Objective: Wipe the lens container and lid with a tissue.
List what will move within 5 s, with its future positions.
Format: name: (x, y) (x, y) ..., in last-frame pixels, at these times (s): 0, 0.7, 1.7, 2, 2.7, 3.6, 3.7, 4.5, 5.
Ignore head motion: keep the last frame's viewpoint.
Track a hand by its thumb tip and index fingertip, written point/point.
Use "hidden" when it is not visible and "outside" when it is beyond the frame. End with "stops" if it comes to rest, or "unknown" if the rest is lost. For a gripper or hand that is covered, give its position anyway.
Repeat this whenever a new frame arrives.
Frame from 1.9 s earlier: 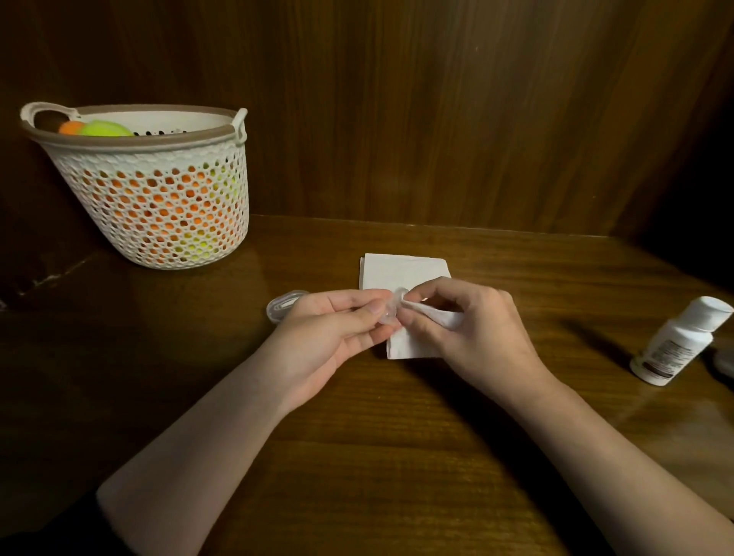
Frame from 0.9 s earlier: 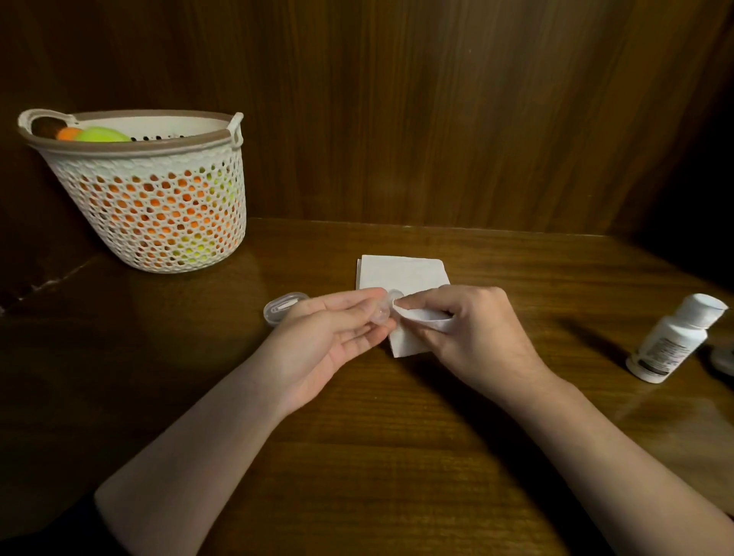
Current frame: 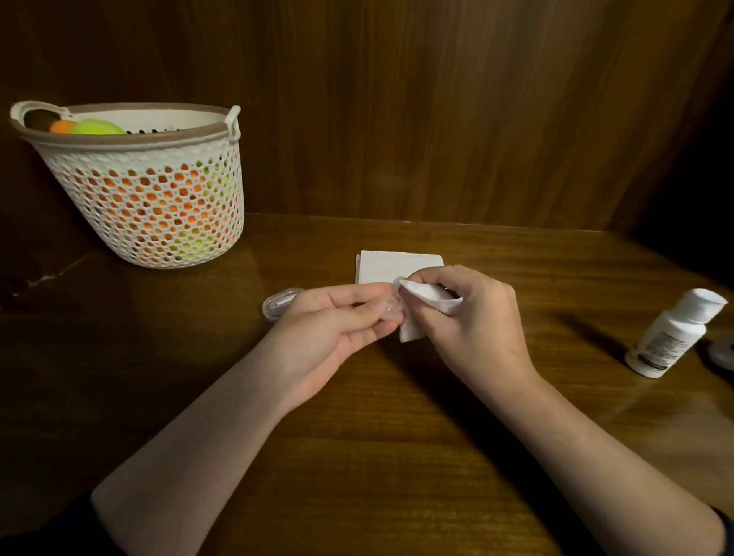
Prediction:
clear contact lens case: (393, 300) (390, 286) (384, 293) (384, 298) (383, 292) (390, 303) (391, 300) (392, 304) (390, 292)
crumpled white tissue: (425, 303) (423, 313) (422, 319) (421, 327) (421, 327) (412, 337) (416, 331) (416, 329) (424, 329)
left hand: (385, 310)/(396, 289) (383, 309)/(386, 269) (390, 320)/(398, 283) (389, 323)/(397, 287) (388, 316)/(394, 280) (395, 321)/(397, 286) (396, 319)/(398, 284) (394, 324)/(397, 290) (390, 317)/(387, 264)
right hand: (404, 294)/(405, 282) (399, 303)/(398, 295) (400, 308)/(391, 300) (403, 319)/(390, 314) (404, 285)/(396, 313) (398, 319)/(398, 319) (399, 310)/(402, 311) (401, 307)/(407, 314) (405, 299)/(401, 302)

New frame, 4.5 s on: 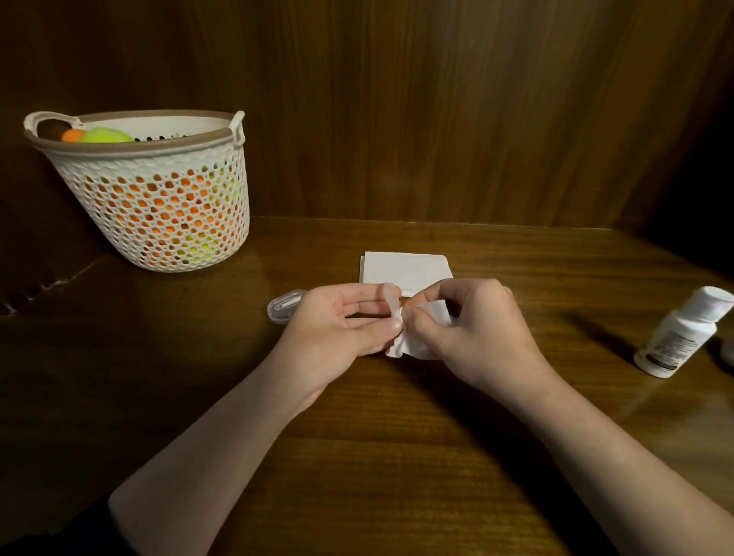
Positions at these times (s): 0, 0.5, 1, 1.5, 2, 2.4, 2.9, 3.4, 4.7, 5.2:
clear contact lens case: (395, 305) (393, 293) (395, 318) (402, 317) (408, 320) (401, 301) (408, 325) (388, 297) (407, 324) (412, 319)
crumpled white tissue: (420, 330) (427, 330) (432, 311) (437, 308) (440, 311) (431, 305) (434, 314) (426, 315) (440, 306) (441, 306)
left hand: (397, 325)/(400, 291) (393, 318)/(390, 266) (406, 334)/(403, 283) (410, 334)/(385, 262) (417, 334)/(391, 256) (405, 313)/(396, 277) (415, 340)/(402, 282) (384, 287)/(379, 273) (412, 333)/(365, 257) (416, 324)/(368, 256)
right hand: (404, 308)/(410, 315) (407, 300)/(404, 303) (404, 300)/(408, 296) (422, 284)/(413, 302) (419, 284)/(416, 305) (411, 290)/(400, 291) (410, 291)/(404, 310) (402, 296)/(394, 308) (409, 286)/(416, 299) (416, 288)/(414, 300)

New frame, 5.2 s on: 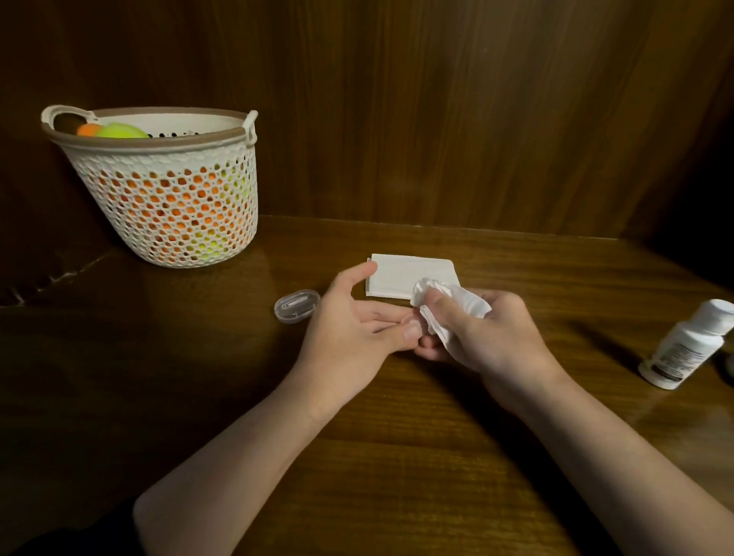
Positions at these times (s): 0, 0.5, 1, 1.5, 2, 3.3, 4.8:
clear contact lens case: (419, 322) (415, 318) (412, 314) (409, 310) (406, 314) (405, 307) (430, 375)
crumpled white tissue: (448, 311) (442, 310) (446, 307) (453, 298) (440, 300) (444, 281) (466, 297)
left hand: (423, 327)/(377, 258) (404, 317)/(389, 278) (401, 311)/(386, 274) (402, 296)/(407, 292) (404, 301)/(416, 312) (401, 297)/(414, 294) (416, 357)/(427, 358)
right hand: (424, 292)/(421, 303) (413, 291)/(420, 308) (416, 294)/(415, 294) (439, 276)/(422, 297) (423, 295)/(419, 316) (430, 285)/(420, 307) (443, 304)/(451, 312)

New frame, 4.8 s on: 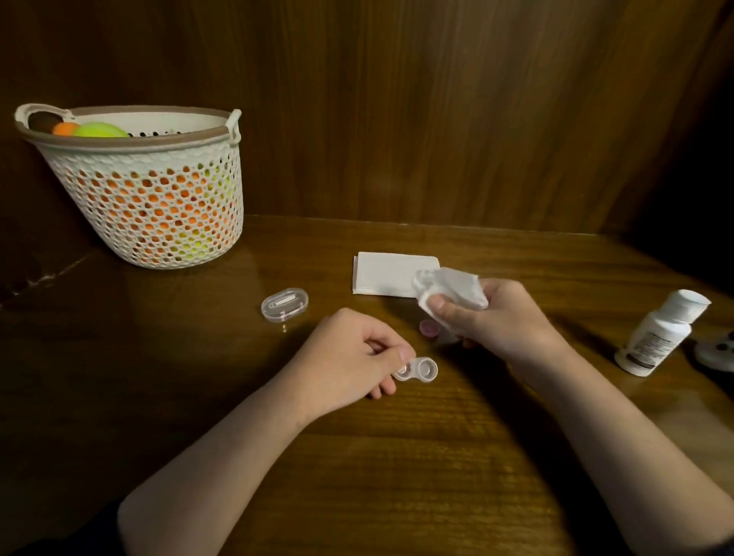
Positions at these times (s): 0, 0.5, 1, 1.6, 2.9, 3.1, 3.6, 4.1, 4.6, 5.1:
crumpled white tissue: (451, 292) (448, 297) (434, 311) (431, 284) (427, 306) (423, 308) (419, 306) (421, 301) (420, 304) (425, 307)
pink lens case lid: (429, 328) (429, 328) hidden hidden (389, 281) (388, 283) stops
left hand: (403, 352)/(413, 353) (399, 342)/(413, 331) (385, 339)/(398, 324) (402, 314)/(404, 296) (393, 293)/(393, 271) (389, 287)/(389, 267) (387, 288)/(391, 268) (389, 288)/(397, 275) (378, 283)/(389, 269) (381, 285)/(388, 270)
right hand: (428, 299)/(437, 307) (421, 306)/(447, 303) (410, 326)/(432, 308) (406, 297)/(407, 304) (415, 294)/(400, 275) (405, 302)/(393, 276) (400, 308)/(392, 287) (401, 305)/(405, 281) (400, 301)/(396, 281) (403, 297)/(403, 279)

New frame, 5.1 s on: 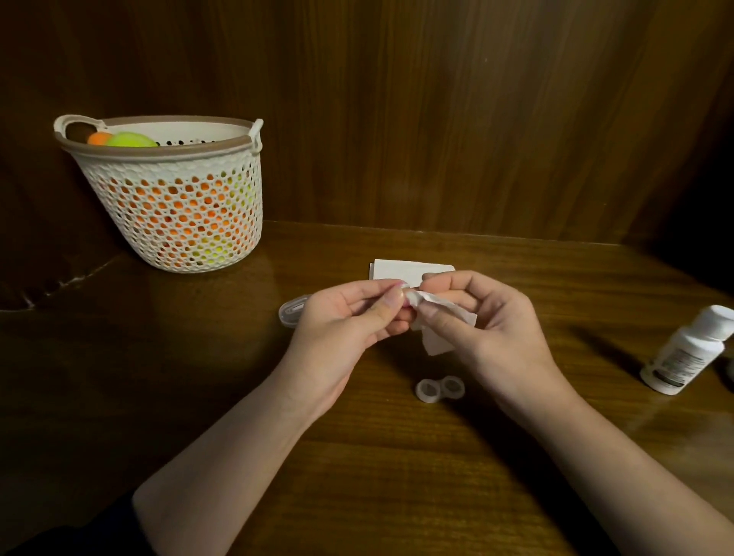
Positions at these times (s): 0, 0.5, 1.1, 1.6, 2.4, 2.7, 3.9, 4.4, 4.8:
crumpled white tissue: (443, 318) (440, 317) (425, 325) (426, 329) (431, 323) (443, 320) (493, 312) (487, 314) (470, 316)
pink lens case lid: (405, 298) (406, 298) (397, 297) (392, 294) (403, 300) (408, 308) (428, 339) (463, 359) (463, 359)
left hand: (399, 294)/(406, 279) (413, 312)/(408, 283) (402, 302)/(390, 269) (393, 295)/(371, 262) (391, 301)/(392, 277) (393, 302)/(403, 277) (424, 335)/(423, 328) (433, 314)/(439, 319) (356, 343)/(349, 321)
right hand: (421, 306)/(421, 289) (424, 299)/(425, 282) (421, 305)/(421, 287) (428, 306)/(427, 286) (410, 314)/(407, 284) (418, 308)/(421, 286) (505, 272)/(498, 263) (502, 272)/(502, 265) (467, 277)/(478, 270)

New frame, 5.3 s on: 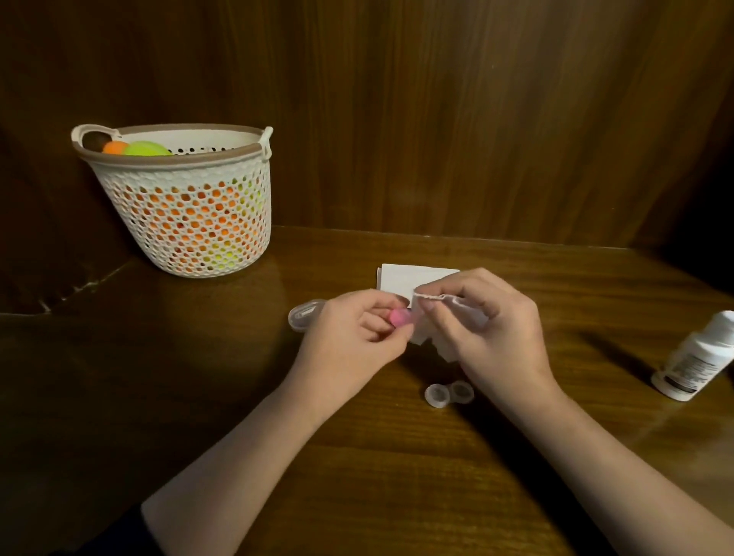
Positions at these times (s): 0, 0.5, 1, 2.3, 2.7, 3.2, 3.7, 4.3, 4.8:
crumpled white tissue: (442, 321) (434, 332) (440, 315) (409, 319) (419, 318) (420, 320) (423, 326) (420, 313) (409, 312)
pink lens case lid: (400, 318) (398, 306) (401, 316) (385, 293) (392, 292) (393, 295) (401, 302) (398, 298) (402, 310)
left hand: (407, 331)/(407, 303) (408, 318)/(398, 286) (412, 328)/(407, 295) (395, 296)/(391, 276) (399, 293)/(397, 282) (403, 299)/(398, 284) (410, 309)/(409, 298) (407, 309)/(401, 291) (406, 322)/(404, 292)
right hand: (428, 303)/(423, 293) (414, 316)/(414, 302) (420, 306)/(440, 271) (397, 331)/(383, 308) (413, 322)/(399, 302) (407, 317)/(398, 301) (423, 319)/(411, 307) (420, 315)/(405, 311) (419, 312)/(397, 293)

